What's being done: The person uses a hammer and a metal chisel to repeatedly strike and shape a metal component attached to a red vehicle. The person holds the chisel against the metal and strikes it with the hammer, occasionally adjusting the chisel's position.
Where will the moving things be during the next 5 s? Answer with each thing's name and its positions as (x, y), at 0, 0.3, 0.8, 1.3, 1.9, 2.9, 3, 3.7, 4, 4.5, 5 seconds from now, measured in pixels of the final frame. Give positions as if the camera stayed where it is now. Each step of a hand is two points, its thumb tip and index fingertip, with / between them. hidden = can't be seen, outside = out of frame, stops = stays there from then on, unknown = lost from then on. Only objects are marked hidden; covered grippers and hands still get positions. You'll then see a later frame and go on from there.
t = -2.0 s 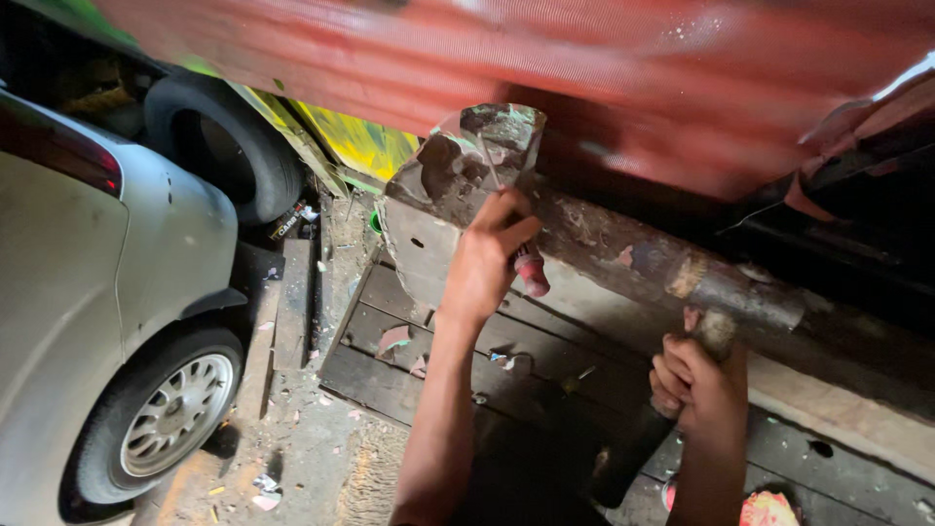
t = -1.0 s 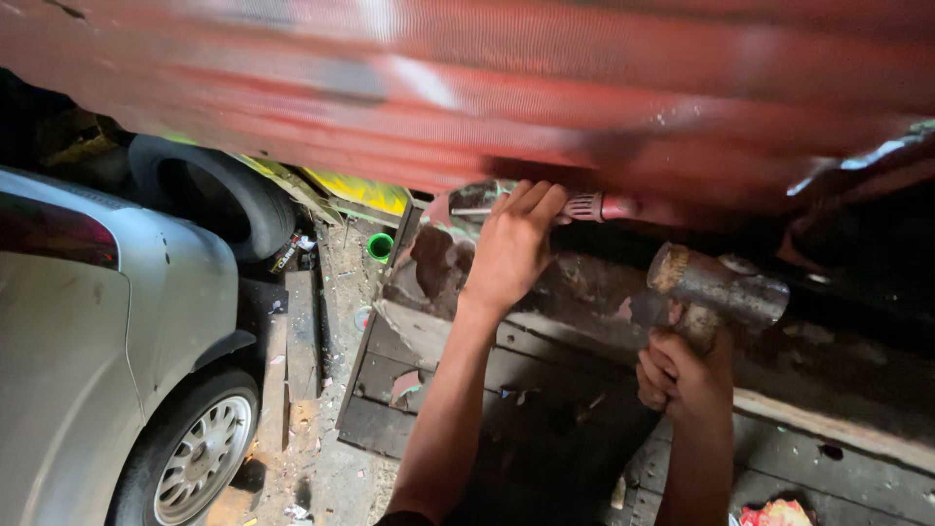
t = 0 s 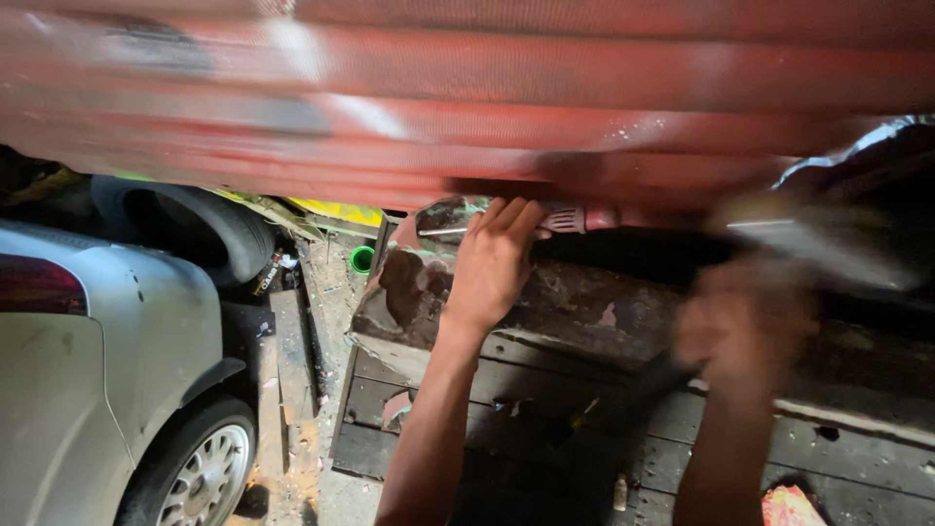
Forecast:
red-handled screwdriver chisel: (523, 224) (523, 225) (522, 232) (479, 240) (524, 244) (520, 235) (519, 234) (517, 244) (489, 250) (514, 264) (516, 246)
steel hammer with black grip: (745, 310) (721, 308) (745, 318) (629, 318) (691, 348) (778, 363) (810, 378) (835, 403) (747, 371) (793, 410) (765, 393)
left hand: (533, 235)/(544, 218) (534, 235)/(545, 218) (540, 243)/(545, 230) (501, 243)/(503, 227) (524, 271)/(544, 239) (530, 251)/(540, 233) (526, 256)/(538, 239) (527, 265)/(538, 244) (504, 264)/(515, 243) (522, 300)/(531, 274) (520, 261)/(531, 250)
right hand: (734, 260)/(728, 289) (694, 291)/(713, 287) (718, 305)/(728, 294) (600, 309)/(610, 290) (659, 321)/(677, 307) (753, 339)/(767, 326) (797, 338)/(807, 369) (781, 351)/(784, 374) (717, 340)/(719, 376) (768, 377)/(790, 357) (718, 353)/(732, 355)

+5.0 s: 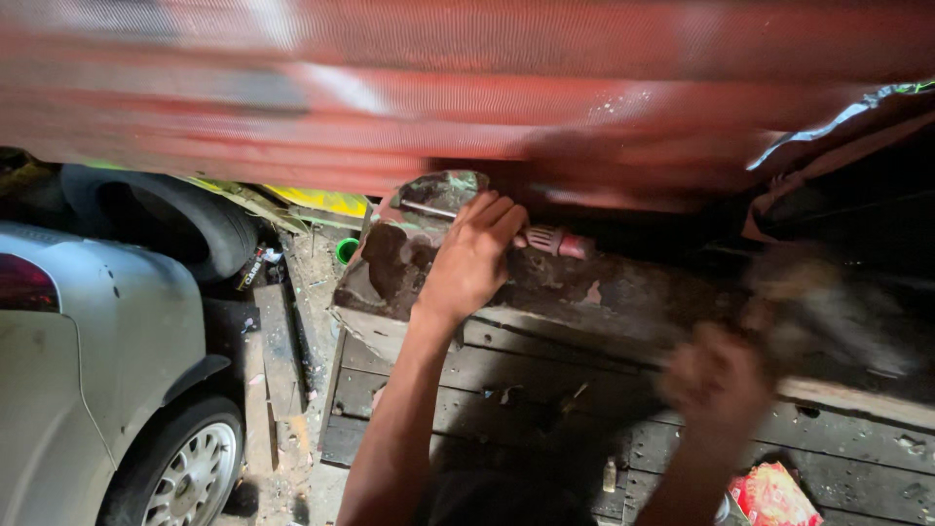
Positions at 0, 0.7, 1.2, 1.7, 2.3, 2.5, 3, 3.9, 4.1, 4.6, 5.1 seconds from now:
red-handled screwdriver chisel: (500, 228) (475, 230) (493, 247) (493, 240) (481, 253) (493, 254) (490, 249) stops
steel hammer with black grip: (745, 368) (597, 349) (706, 363) (784, 407) (664, 366) (665, 370) (705, 392) (716, 362) (659, 372) (682, 379) (681, 399)
left hand: (503, 243)/(514, 231) (492, 245)/(496, 230) (500, 276)/(514, 256) (499, 262)/(515, 244) (488, 276)/(501, 256) (492, 282)/(510, 255) (494, 274)/(512, 254) (498, 277)/(511, 254) (497, 262)/(515, 240) (500, 288)/(516, 256) (492, 275)/(513, 249)
right hand: (700, 331)/(713, 333) (584, 321)/(599, 353) (686, 334)/(702, 320) (777, 371)/(783, 374) (636, 339)/(651, 325) (641, 342)/(649, 331) (680, 364)/(692, 352) (691, 337)/(702, 340) (640, 345)/(648, 359) (656, 351)/(672, 338) (660, 371)/(677, 358)

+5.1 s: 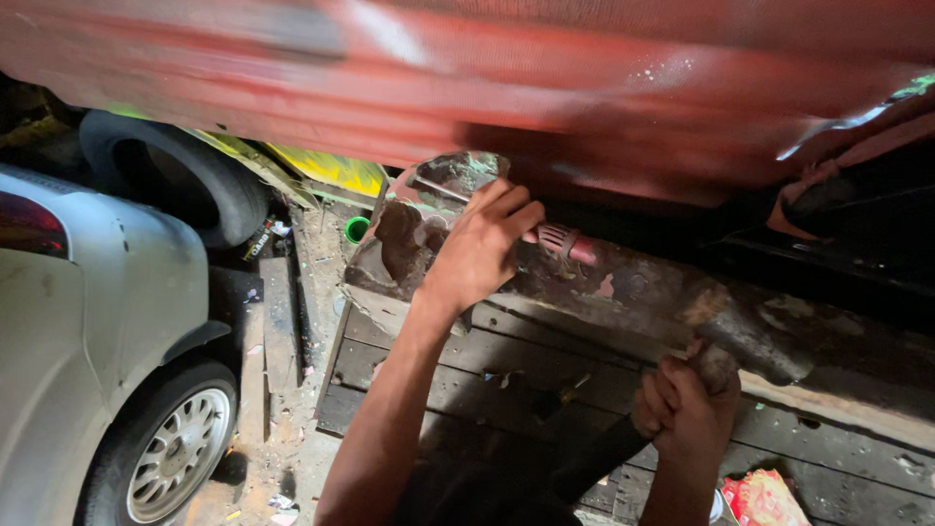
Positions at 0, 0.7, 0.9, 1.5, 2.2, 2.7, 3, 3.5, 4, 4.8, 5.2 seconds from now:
red-handled screwdriver chisel: (508, 219) (507, 217) (482, 216) (504, 224) (508, 220) (475, 224) (498, 231) (500, 224) (502, 222) (505, 249) (453, 275)
steel hammer with black grip: (688, 392) (657, 370) (596, 344) (669, 371) (718, 397) (597, 349) (653, 365) (679, 394) (713, 401) (669, 395) (638, 400)
left hand: (509, 248)/(534, 222) (512, 240)/(528, 223) (493, 244)/(506, 212) (505, 251)/(526, 233) (510, 246)/(530, 228) (482, 250)/(495, 228) (499, 254)/(516, 234) (502, 243)/(518, 227) (506, 244)/(521, 223) (548, 302)/(533, 244) (501, 270)/(461, 283)
right hand: (669, 362)/(688, 350) (634, 333)/(631, 345) (576, 327)/(584, 319) (643, 343)/(659, 332) (692, 374)/(711, 360) (575, 328)/(586, 323) (625, 341)/(640, 331) (650, 366)/(670, 350) (686, 371)/(708, 347) (637, 361)/(653, 348) (607, 366)/(626, 359)

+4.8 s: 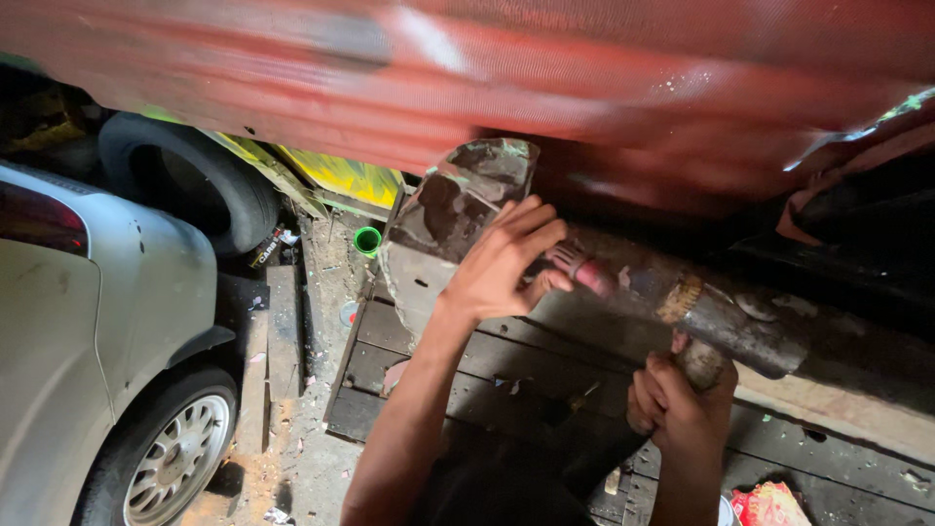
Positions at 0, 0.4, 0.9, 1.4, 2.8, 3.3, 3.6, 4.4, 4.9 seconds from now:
red-handled screwdriver chisel: (533, 243) (483, 266) (421, 241) (432, 240) (430, 259) (441, 233) (465, 237) (457, 235) (469, 236)
steel hammer with black grip: (685, 386) (656, 389) (616, 411) (580, 399) (533, 372) (505, 390) (497, 411) (489, 427) (460, 417)
left hand: (572, 293)/(560, 239) (528, 263)/(490, 273) (458, 231)/(432, 243) (468, 220)/(439, 235) (445, 271)/(443, 249) (447, 242)/(456, 217) (476, 247)/(481, 222) (473, 239)/(475, 220) (469, 240)/(479, 225)
right hand: (654, 354)/(670, 341) (626, 358)/(645, 351) (591, 380)/(610, 373) (556, 372)/(570, 360) (534, 352)/(529, 331) (480, 367)/(500, 364) (468, 390)/(491, 379) (459, 389)/(484, 376) (430, 393)/(469, 371)

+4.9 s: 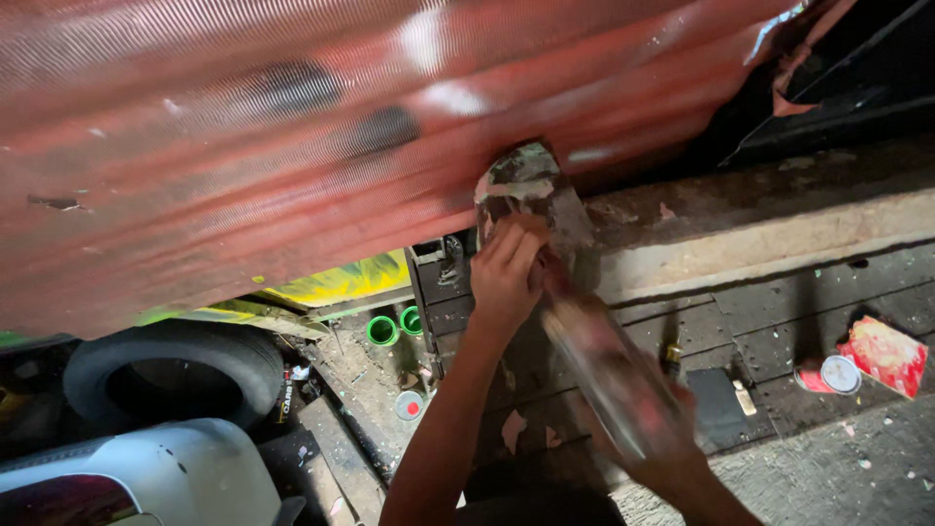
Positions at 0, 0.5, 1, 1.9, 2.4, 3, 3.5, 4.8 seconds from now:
red-handled screwdriver chisel: (538, 251) (541, 248) (546, 264) (539, 257) (560, 244) (551, 218) (548, 213) (573, 238)
steel hammer with black grip: (622, 406) (688, 489) (690, 374) (662, 371) (690, 373) (702, 315) (703, 301) (707, 290)
left hand: (537, 256)/(544, 237) (542, 251)/(544, 232) (536, 269)/(551, 253) (533, 263)/(545, 238) (554, 254)/(563, 227) (551, 232)/(550, 207) (545, 224)/(544, 196) (571, 260)/(582, 225)
right hand: (581, 404)/(601, 364) (584, 389)/(602, 362) (645, 370)/(672, 348) (623, 367)/(643, 354) (653, 375)/(686, 338) (660, 317)/(678, 295) (664, 305)/(680, 279) (670, 277)/(690, 261)

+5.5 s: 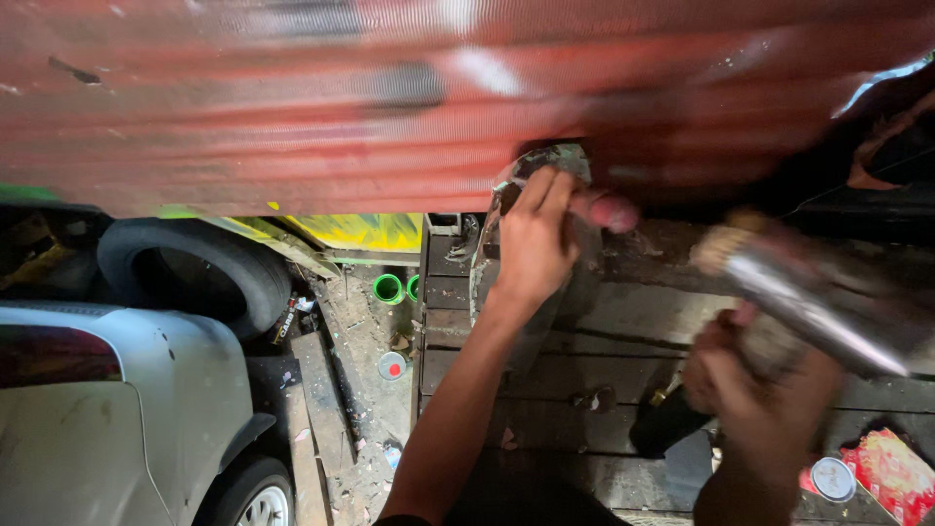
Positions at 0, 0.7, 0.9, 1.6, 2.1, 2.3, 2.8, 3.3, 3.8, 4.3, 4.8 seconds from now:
red-handled screwdriver chisel: (573, 200) (594, 239) (589, 251) (579, 243) (580, 247) (578, 249) (579, 235) (586, 214) (582, 207) (569, 192) (594, 220)
steel hammer with black grip: (757, 351) (710, 322) (705, 332) (710, 352) (712, 353) (707, 351) (688, 347) (721, 362) (714, 325) (749, 345) (776, 345)
left hand: (560, 218)/(576, 187) (594, 258)/(606, 222) (587, 268)/(596, 236) (578, 255)/(583, 230) (583, 251)/(587, 232) (583, 256)/(583, 234) (577, 243)/(580, 214) (585, 229)/(589, 198) (579, 227)/(573, 176) (566, 204)/(567, 182) (594, 252)/(595, 206)
right hand: (706, 331)/(736, 314) (671, 303)/(690, 291) (667, 308)/(688, 299) (676, 327)/(694, 316) (678, 329)/(699, 320) (670, 338)/(690, 330) (688, 343)/(678, 307) (728, 351)/(730, 321) (700, 295)/(698, 300) (699, 312)/(713, 317) (758, 309)/(762, 309)

